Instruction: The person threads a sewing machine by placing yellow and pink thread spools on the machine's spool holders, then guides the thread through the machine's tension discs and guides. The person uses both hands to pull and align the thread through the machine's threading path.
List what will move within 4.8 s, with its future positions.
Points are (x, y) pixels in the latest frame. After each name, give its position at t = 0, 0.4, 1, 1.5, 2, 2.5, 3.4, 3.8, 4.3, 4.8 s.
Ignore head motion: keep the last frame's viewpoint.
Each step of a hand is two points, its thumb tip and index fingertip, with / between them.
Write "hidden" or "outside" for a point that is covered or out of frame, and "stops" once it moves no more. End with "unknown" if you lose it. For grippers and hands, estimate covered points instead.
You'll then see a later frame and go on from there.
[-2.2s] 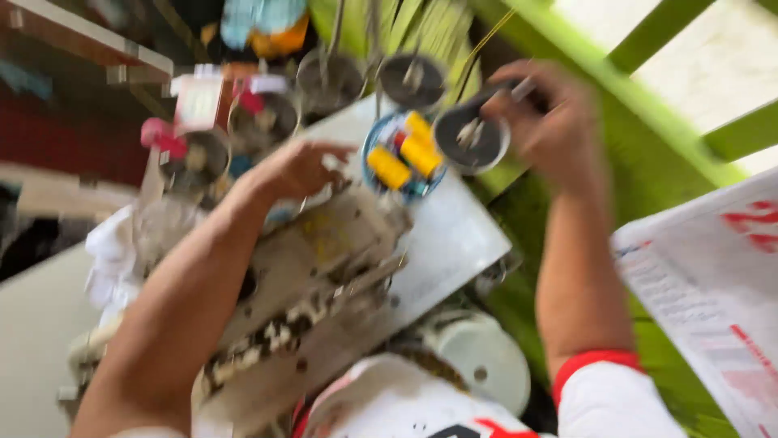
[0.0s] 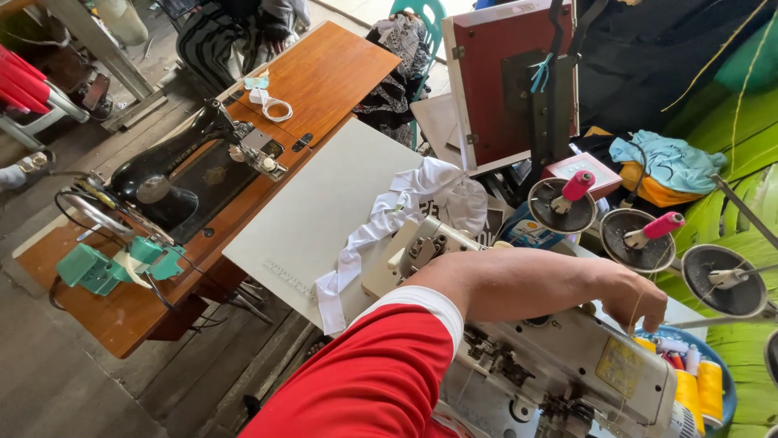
left hand: (633, 333)/(649, 333) (640, 335)/(646, 333) (622, 321)/(641, 329) (652, 313)/(670, 326) (616, 257)/(612, 265) outside outside outside outside outside

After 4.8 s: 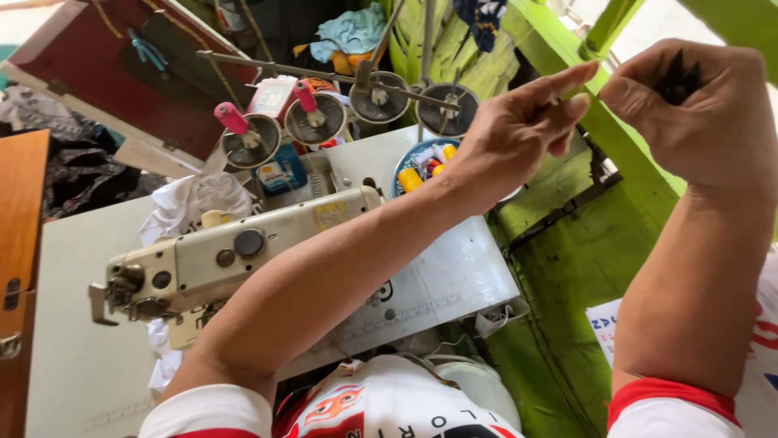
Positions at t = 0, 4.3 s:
right hand: (600, 88)/(611, 90) (556, 69)/(560, 104)

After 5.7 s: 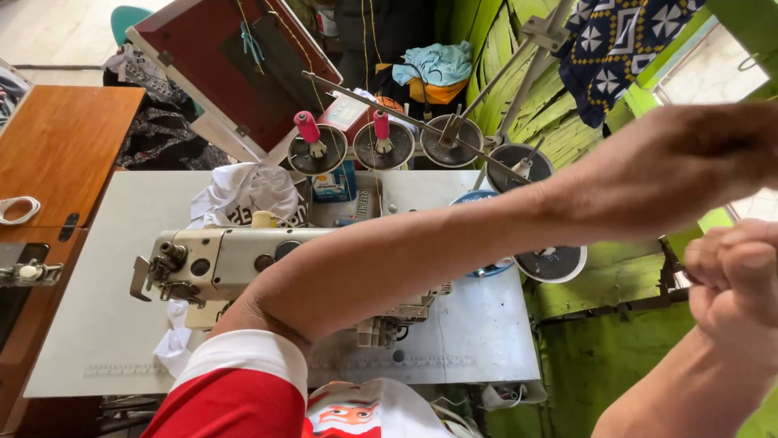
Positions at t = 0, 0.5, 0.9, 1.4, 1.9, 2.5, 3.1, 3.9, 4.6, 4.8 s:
black thread snips: hidden hidden hidden (569, 359) (470, 223) (448, 125) (430, 135) (433, 144) (427, 146) (421, 97)
pink thread spool: (381, 124) (381, 124) (381, 124) (381, 124) (396, 131) (392, 111) (374, 112) (385, 114) (384, 135) (384, 135)
yellow thread: hidden hidden (545, 183) (545, 183) (545, 183) (545, 183) (545, 183) (545, 183) (373, 41) (348, 67)
left hand: (777, 157)/outside (729, 138)/(770, 107) (528, 422)/(575, 411) (275, 189)/(264, 201) (406, 145)/(400, 138) (404, 127)/(401, 77) (389, 122)/(390, 87) (401, 114)/(407, 82) (404, 30)/(423, 39) (353, 47)/(377, 43)

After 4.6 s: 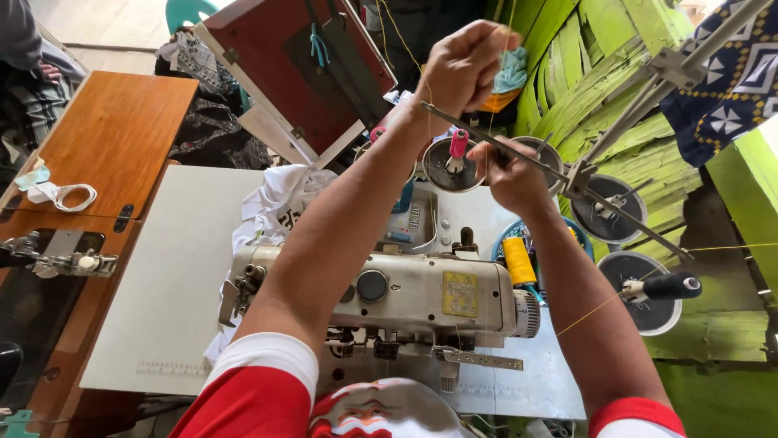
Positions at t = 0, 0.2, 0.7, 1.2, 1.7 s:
black thread snips: (501, 158) (504, 108) (499, 76) (515, 63) (546, 46)
yellow thread: (503, 55) (466, 80) (447, 76) (457, 82) (492, 88)
left hand: (503, 37)/(519, 46) (446, 52)/(468, 48) (461, 79)/(476, 95) (446, 99)/(452, 107) (461, 103)/(457, 114)
right hand: (488, 153)/(480, 172) (479, 95)/(476, 106) (465, 63)/(471, 79) (482, 65)/(476, 85) (525, 29)/(498, 41)

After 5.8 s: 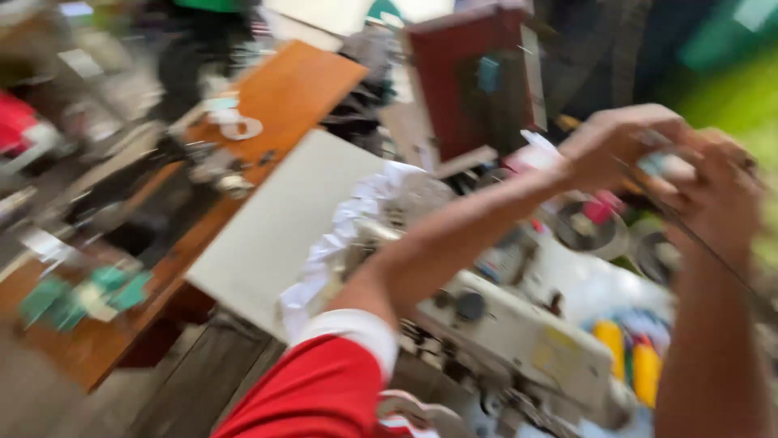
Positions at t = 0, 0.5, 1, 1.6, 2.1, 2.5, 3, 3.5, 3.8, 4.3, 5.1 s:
black thread snips: hidden (735, 172) (731, 191) (773, 170) (769, 173) outside (732, 209) (677, 249) (650, 269) (582, 213) (594, 155)
pink thread spool: hidden hidden hidden (544, 168) (544, 168) (544, 168) (544, 168) (544, 168) (537, 163) (550, 134) (540, 136)
yellow thread: hidden (734, 147) (724, 128) (771, 114) (731, 121) (742, 113) (692, 117) (667, 280) stops
left hand: (681, 186)/(694, 149) (698, 153)/(689, 160) (684, 91)/(685, 102) (706, 123)/(742, 121) (692, 103)/(701, 111) (701, 103)/(700, 109) (666, 118)/(673, 120) unknown
right hand: (724, 155)/(717, 160) (700, 144)/(692, 133) (714, 166)/(695, 178) (755, 154)/(732, 160) (741, 144)/(719, 158) outside/(764, 144) (738, 165)/(714, 172) (678, 242)/(706, 236) (614, 266)/(600, 250) (562, 222)/(541, 202) (558, 146)/(557, 134)

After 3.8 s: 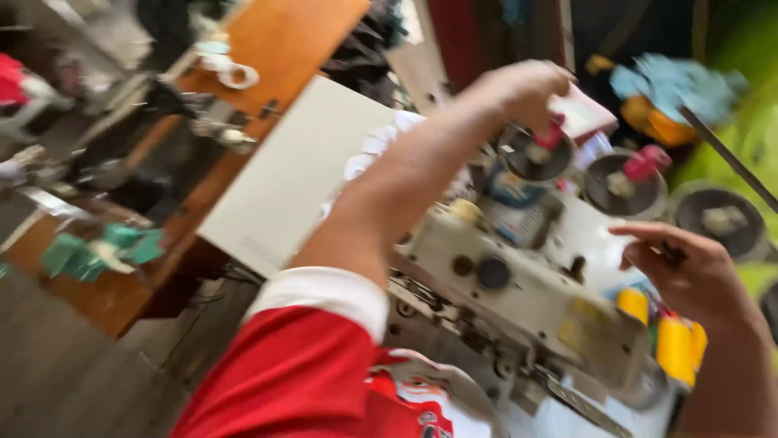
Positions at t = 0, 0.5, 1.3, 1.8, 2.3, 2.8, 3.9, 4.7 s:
black thread snips: (671, 254) (598, 188) (620, 121) (598, 120) (639, 134) (611, 143) (586, 134) (596, 120)
pink thread spool: (551, 129) (568, 96) (555, 102) (534, 98) (540, 106) (544, 89) (556, 108) (548, 93)
left hand: (547, 137)/(548, 108) (563, 105)/(573, 97) (538, 118)/(566, 80) (539, 102)/(556, 71) (561, 116)/(587, 80) (549, 128)/(575, 70) (537, 141)/(571, 100) (536, 138)/(577, 84)
right hand: (630, 250)/(615, 231) (574, 199)/(552, 174) (577, 110)/(577, 94) (543, 124)/(557, 90) (595, 122)/(588, 104) (573, 131)/(581, 120) (577, 124)/(572, 126) (552, 120)/(550, 119)

